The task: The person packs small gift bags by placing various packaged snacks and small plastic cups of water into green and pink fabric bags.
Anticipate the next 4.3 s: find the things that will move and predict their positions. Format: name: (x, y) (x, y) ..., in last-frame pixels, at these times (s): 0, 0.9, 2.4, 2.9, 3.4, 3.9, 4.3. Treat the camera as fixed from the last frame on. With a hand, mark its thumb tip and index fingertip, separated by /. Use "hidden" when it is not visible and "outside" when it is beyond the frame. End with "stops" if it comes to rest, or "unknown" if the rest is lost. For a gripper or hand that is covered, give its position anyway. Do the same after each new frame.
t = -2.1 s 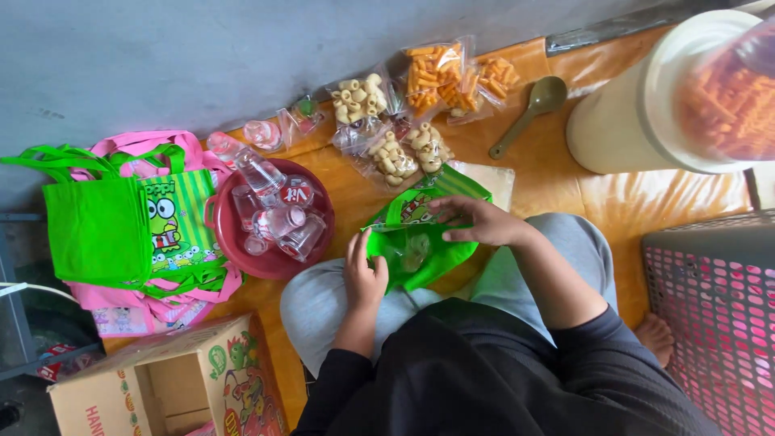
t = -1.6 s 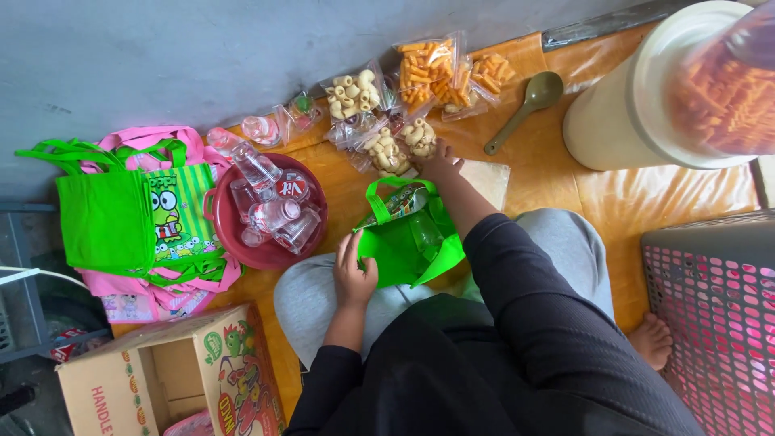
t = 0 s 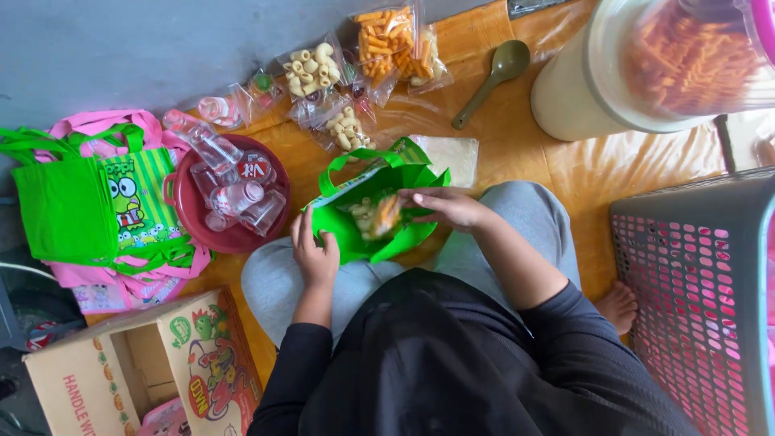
green frog-print gift bag: (375, 208) (397, 206) (421, 209) (426, 210) (413, 216) (114, 348) outside
packet of orange stick snacks: (387, 214) (382, 193) hidden hidden hidden hidden hidden
left hand: (318, 233)/(310, 207) (348, 192)/(330, 154) (419, 234)/(429, 224) (423, 242)/(433, 236) (400, 245)/(412, 234) outside/(79, 424) outside
right hand: (415, 199)/(399, 193) (440, 260)/(438, 258) (441, 237)/(440, 237) (443, 237)/(443, 236) (451, 242)/(454, 228) (460, 228)/(460, 215) (453, 220)/(445, 211)

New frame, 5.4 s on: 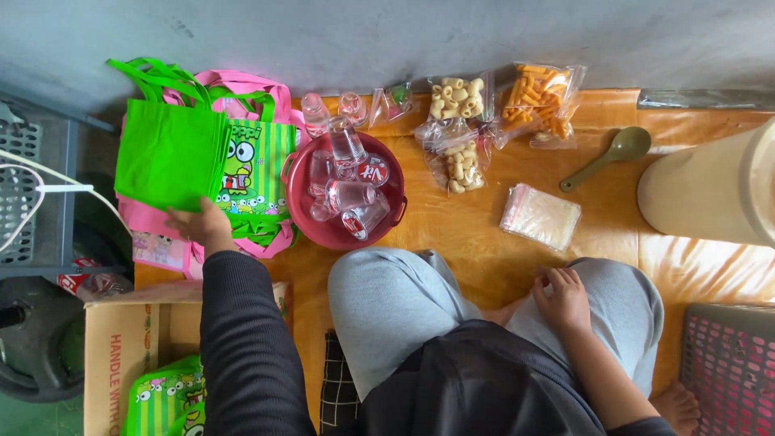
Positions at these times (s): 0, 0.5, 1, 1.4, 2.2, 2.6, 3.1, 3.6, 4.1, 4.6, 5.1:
green frog-print gift bag: (172, 151) (172, 151) (170, 153) (195, 159) (552, 292) (511, 285) (504, 284) (501, 280) (510, 266) (533, 275) (477, 251)
left hand: (204, 200)/(167, 209) (212, 244)/(177, 252) (217, 193)/(209, 177) (200, 180)/(190, 183) (504, 317)/(493, 293) (491, 304)/(493, 284) (482, 307)/(488, 295) (488, 305)/(485, 295) (456, 309)/(462, 295) (464, 293)/(471, 259) (448, 299)/(445, 260)
right hand: (537, 281)/(537, 276) (532, 273)/(533, 268) (529, 269)/(532, 268) (529, 274)/(532, 271) (540, 309)/(540, 297) (515, 333)/(517, 326) (520, 310)/(522, 306) (525, 306)/(527, 306) (546, 287)/(549, 285) (635, 275)/(643, 271) (504, 322)/(492, 282)

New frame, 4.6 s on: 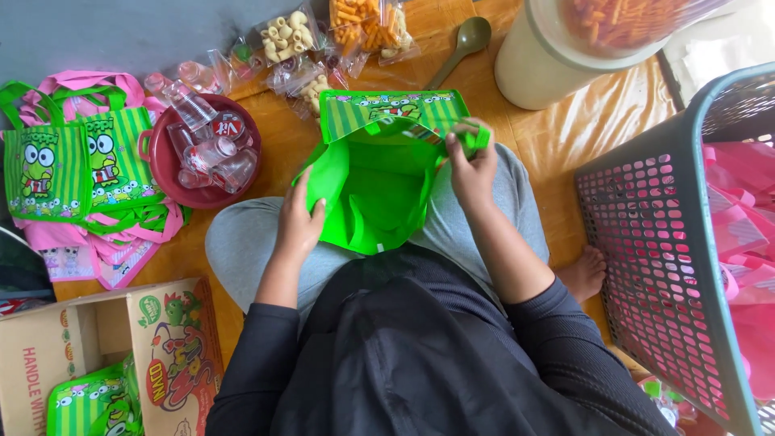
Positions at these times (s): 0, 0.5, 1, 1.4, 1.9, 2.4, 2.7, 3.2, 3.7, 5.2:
green frog-print gift bag: (381, 170) (351, 174) (360, 164) (364, 168) (338, 160) (366, 131) (340, 164) (353, 165) (360, 170) (343, 159)
small plastic water cup: (196, 75) (196, 75) (196, 75) (196, 75) (196, 75) (212, 85) (219, 65) (348, 176) (367, 200) hidden
clear packet of jelly cups: (291, 75) (291, 75) (291, 75) (291, 75) (291, 75) (291, 75) (291, 75) (291, 75) (291, 75) (307, 102)
left hand: (320, 203)/(308, 166) (329, 221)/(307, 183) (314, 183)/(308, 187) (300, 202)/(283, 169) (304, 194)/(289, 155) (308, 194)/(310, 168) (308, 187)/(303, 156) (305, 189)/(292, 154) (298, 197)/(280, 163) (305, 180)/(292, 149)
right hand: (453, 134)/(457, 127) (395, 232)/(367, 195) (405, 213)/(401, 208) (414, 211)/(429, 186) (293, 160)/(279, 140) (229, 86)/(197, 78) (226, 75)/(213, 48) (346, 183)/(344, 168) (393, 224)/(391, 183) (301, 105)/(303, 93)

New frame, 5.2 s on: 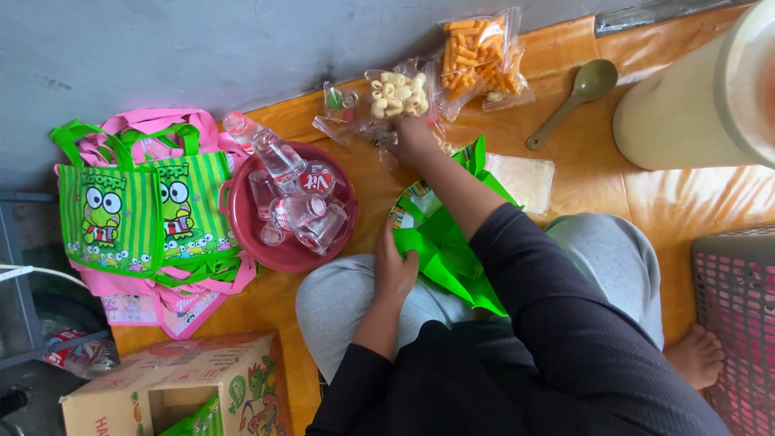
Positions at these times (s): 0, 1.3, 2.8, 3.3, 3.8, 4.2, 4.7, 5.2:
green frog-print gift bag: (454, 230) (467, 248) (477, 243) (490, 242) (497, 246) (496, 251) (452, 282) outside
packet of pale tube snacks: hidden (425, 174) (452, 246) (452, 246) hidden hidden hidden hidden
clear packet of jelly cups: (395, 143) (464, 226) (464, 226) hidden hidden hidden hidden hidden
left hand: (408, 251)/(393, 212) (410, 249)/(401, 214) (416, 274)/(420, 251) (432, 238)/(424, 206) (496, 269)/(499, 260) (519, 307)/(509, 272) (387, 298)/(418, 291) outside
right hand: (388, 146)/(390, 132) (438, 182)/(422, 149) (521, 298)/(505, 264) (546, 281)/(540, 278) (526, 279)/(519, 278) (520, 277)/(526, 266) (602, 241)/(603, 242) (571, 231)/(569, 234)

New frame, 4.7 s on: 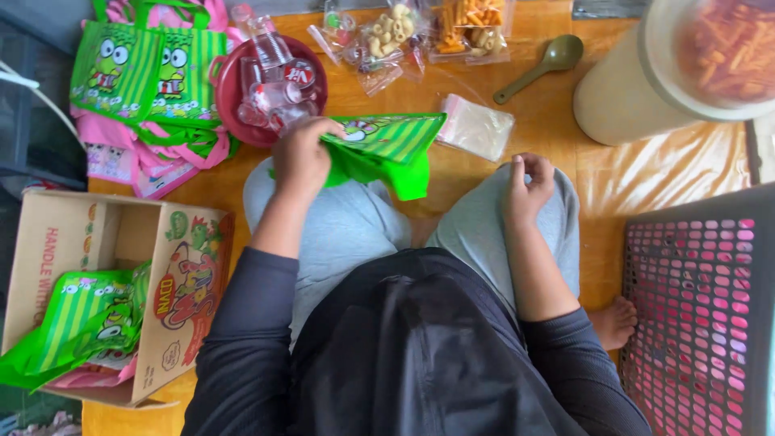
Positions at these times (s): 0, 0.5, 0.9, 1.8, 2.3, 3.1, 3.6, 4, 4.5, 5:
green frog-print gift bag: (375, 148) (66, 257) (115, 282) (106, 269) stops
green frog-print gift bag: (116, 68) (116, 68) (116, 68) (116, 68) (116, 67) (418, 146) (446, 183) (450, 184) (434, 175) (422, 177)
left hand: (314, 142)/(341, 138) (10, 314)/(40, 296) (127, 281)/(128, 280) (111, 133)/(102, 126) (150, 116)/(151, 112) (347, 171)/(349, 176) (447, 214)/(429, 176) (446, 206)/(434, 175) (417, 185)/(414, 182) (385, 184)/(396, 169)
right hand: (519, 157)/(520, 158) (498, 151)/(497, 154) (485, 150)/(486, 155) (467, 156)/(469, 160) (460, 158)/(463, 158) (504, 137)/(470, 128) (435, 162)/(454, 171) (434, 180)/(446, 183) (436, 186)/(438, 182) (463, 179)/(465, 158)

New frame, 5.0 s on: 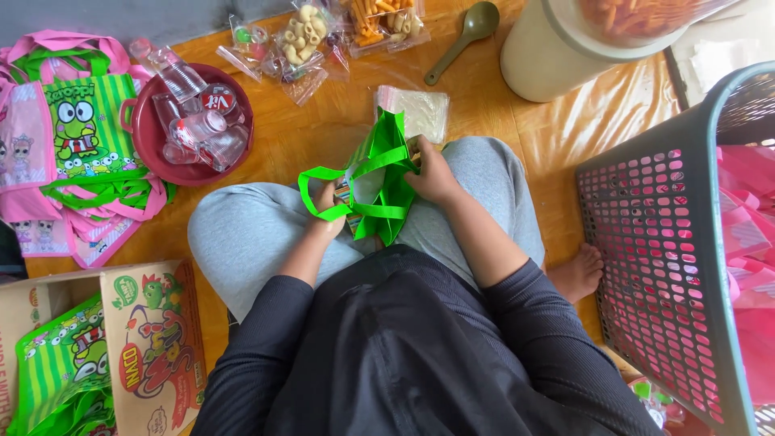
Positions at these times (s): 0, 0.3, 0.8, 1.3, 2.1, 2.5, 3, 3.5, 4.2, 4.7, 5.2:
green frog-print gift bag: (373, 179) (373, 178) (370, 176) (322, 143) (353, 143) (369, 156) (320, 99) (338, 102) (342, 139) (317, 133) (324, 126)
small plastic water cup: (143, 51) (143, 51) (143, 51) (143, 51) (143, 51) (143, 51) (143, 51) (142, 69) hidden hidden hidden
packet of pale tube snacks: (304, 34) (304, 34) (304, 34) (304, 34) (304, 34) (304, 34) (304, 34) (304, 34) (304, 34) (303, 45) (310, 127)
left hand: (339, 193)/(347, 176) (348, 183)/(335, 177) (376, 227)/(363, 197) (245, 177)/(250, 171) (294, 171)/(299, 168) (285, 156)/(275, 171) (302, 158)/(306, 137) (308, 173)/(321, 153) (277, 166)/(279, 127) (280, 161)/(276, 127) (278, 159)/(270, 125)
right hand: (412, 173)/(408, 152) (405, 167)/(412, 127) (413, 156)/(422, 117) (424, 159)/(422, 123) (385, 181)/(366, 155) (390, 195)/(377, 155) (152, 57)/(141, 36) (153, 74)/(142, 55) (354, 173)/(353, 165) (308, 56)/(316, 43) (315, 120)/(309, 108)

